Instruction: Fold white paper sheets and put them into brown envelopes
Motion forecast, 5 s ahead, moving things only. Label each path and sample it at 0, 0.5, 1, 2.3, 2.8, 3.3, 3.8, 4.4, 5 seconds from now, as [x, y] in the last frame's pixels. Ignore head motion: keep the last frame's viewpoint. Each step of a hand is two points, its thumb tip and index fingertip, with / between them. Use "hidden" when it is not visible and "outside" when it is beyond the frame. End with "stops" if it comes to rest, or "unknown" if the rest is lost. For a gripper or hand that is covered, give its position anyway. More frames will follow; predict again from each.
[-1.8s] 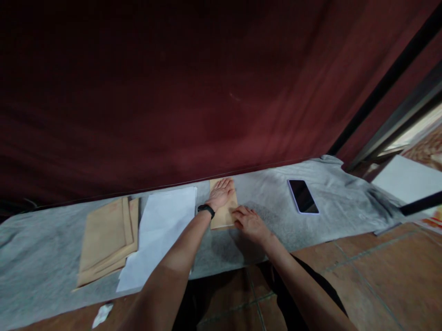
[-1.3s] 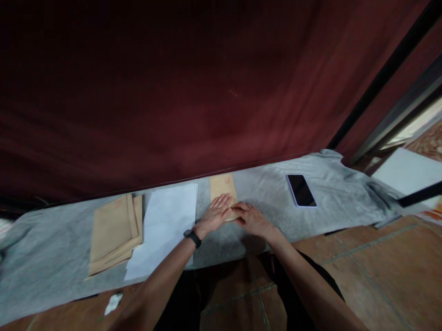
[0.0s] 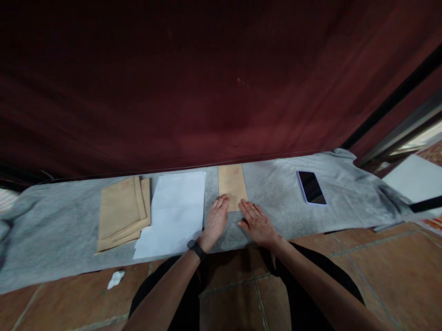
left hand: [225, 208]/[231, 199] [242, 223]/[242, 207] [230, 219]/[227, 205] [221, 208]/[220, 194] [237, 220]/[236, 205] [237, 220]/[236, 204] [238, 221]/[236, 205] [238, 220]/[236, 205] [226, 214]/[226, 204]
right hand: [240, 222]/[239, 205] [245, 220]/[242, 205] [236, 223]/[234, 206] [237, 207]/[231, 202] [236, 199]/[230, 191] [229, 180]/[227, 170] [232, 205]/[224, 196] [225, 180]/[221, 172] [230, 209]/[223, 199]

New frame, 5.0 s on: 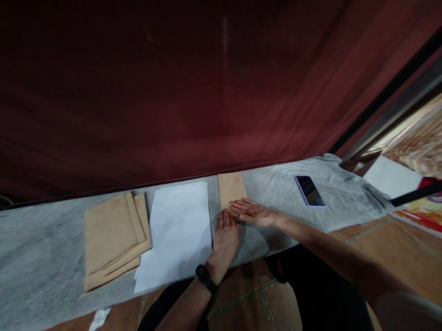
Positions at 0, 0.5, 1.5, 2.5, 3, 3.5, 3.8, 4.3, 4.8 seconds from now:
brown envelope: [233, 195] [234, 198] [246, 188] [237, 198] [233, 200] [235, 199] stops
left hand: [234, 225]/[232, 214] [226, 219]/[232, 217] [235, 202]/[232, 198] [228, 213]/[226, 201] [236, 185]/[235, 177] [243, 206]/[244, 195] [250, 222]/[250, 208] [246, 219]/[246, 207] [240, 195]/[238, 185]
right hand: [239, 219]/[229, 210] [241, 216]/[235, 214] [251, 205]/[246, 200] [247, 231]/[240, 223] unknown

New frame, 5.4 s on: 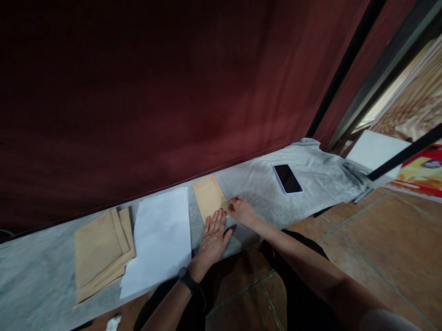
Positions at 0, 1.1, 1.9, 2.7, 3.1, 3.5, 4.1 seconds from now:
brown envelope: [211, 200] [257, 177] stops
white paper sheet: [160, 237] [159, 239] [160, 239] [191, 225] [215, 214] [221, 206] [213, 207]
left hand: [230, 230]/[227, 213] [186, 228]/[175, 220] [180, 233]/[181, 236] [211, 219]/[212, 218] [208, 213]/[211, 210] [189, 217]/[194, 209] [179, 216]/[183, 205]
right hand: [230, 207]/[229, 207] [273, 188]/[273, 186] [233, 205]/[232, 206] [243, 193]/[245, 194] [227, 200]/[226, 198] [230, 192]/[231, 192] [225, 192]/[225, 192]

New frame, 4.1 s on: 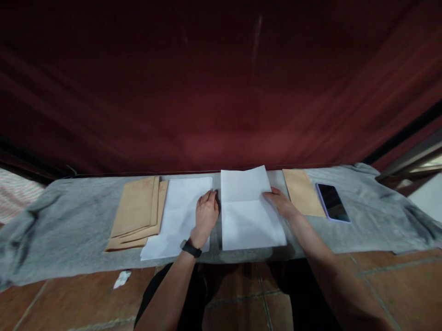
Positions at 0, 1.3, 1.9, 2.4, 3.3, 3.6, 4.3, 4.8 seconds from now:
white paper sheet: [249, 205] [247, 211] [247, 212] [246, 217] [253, 211] [252, 212] [247, 235] [245, 206]
left hand: [213, 203]/[217, 193] [232, 210]/[228, 196] [237, 218]/[232, 204] [230, 200]/[225, 193] [219, 201]/[223, 206] [223, 207]/[228, 208] [223, 224]/[231, 218] [224, 216]/[226, 214]
right hand: [263, 194]/[261, 193] [265, 206]/[266, 193] [263, 212]/[264, 198] [266, 196]/[263, 192] [281, 197]/[282, 201] [282, 203]/[282, 207] [277, 230]/[266, 230] [287, 211]/[282, 209]

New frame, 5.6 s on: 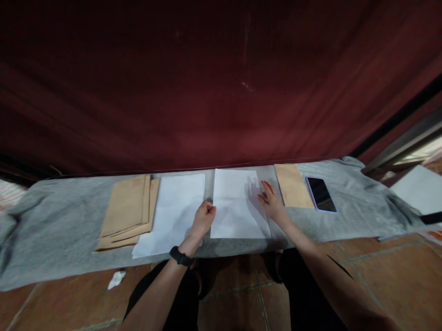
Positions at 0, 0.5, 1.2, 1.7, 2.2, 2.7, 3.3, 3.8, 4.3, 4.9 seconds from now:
white paper sheet: [238, 201] [235, 208] [233, 203] [234, 198] stops
left hand: [215, 208]/[213, 210] [214, 216]/[215, 213] [223, 225]/[224, 223] [217, 197]/[212, 194] [216, 191]/[207, 184] [216, 192]/[208, 184] [216, 194]/[215, 187] [233, 198]/[227, 187] [226, 196]/[219, 186] [225, 197]/[220, 186]
right hand: [259, 196]/[260, 182] [256, 254]/[244, 231] [255, 213]/[253, 214] [254, 198]/[255, 201] [251, 190]/[253, 189] [253, 188]/[255, 183] [234, 199]/[234, 189] [240, 197]/[238, 187] [249, 187]/[250, 178] [231, 191]/[231, 182]

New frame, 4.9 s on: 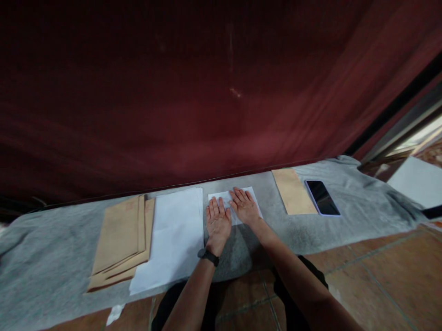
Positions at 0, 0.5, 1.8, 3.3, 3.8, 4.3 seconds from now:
left hand: [226, 211]/[220, 199] [225, 211]/[217, 200] [236, 217]/[229, 205] [219, 208]/[217, 198] [214, 207]/[208, 193] [242, 210]/[238, 198]
right hand: [231, 203]/[230, 193] [245, 200]/[246, 189] [247, 199]/[250, 189] [235, 231]/[228, 218] [239, 213]/[238, 201] [243, 212]/[240, 201]

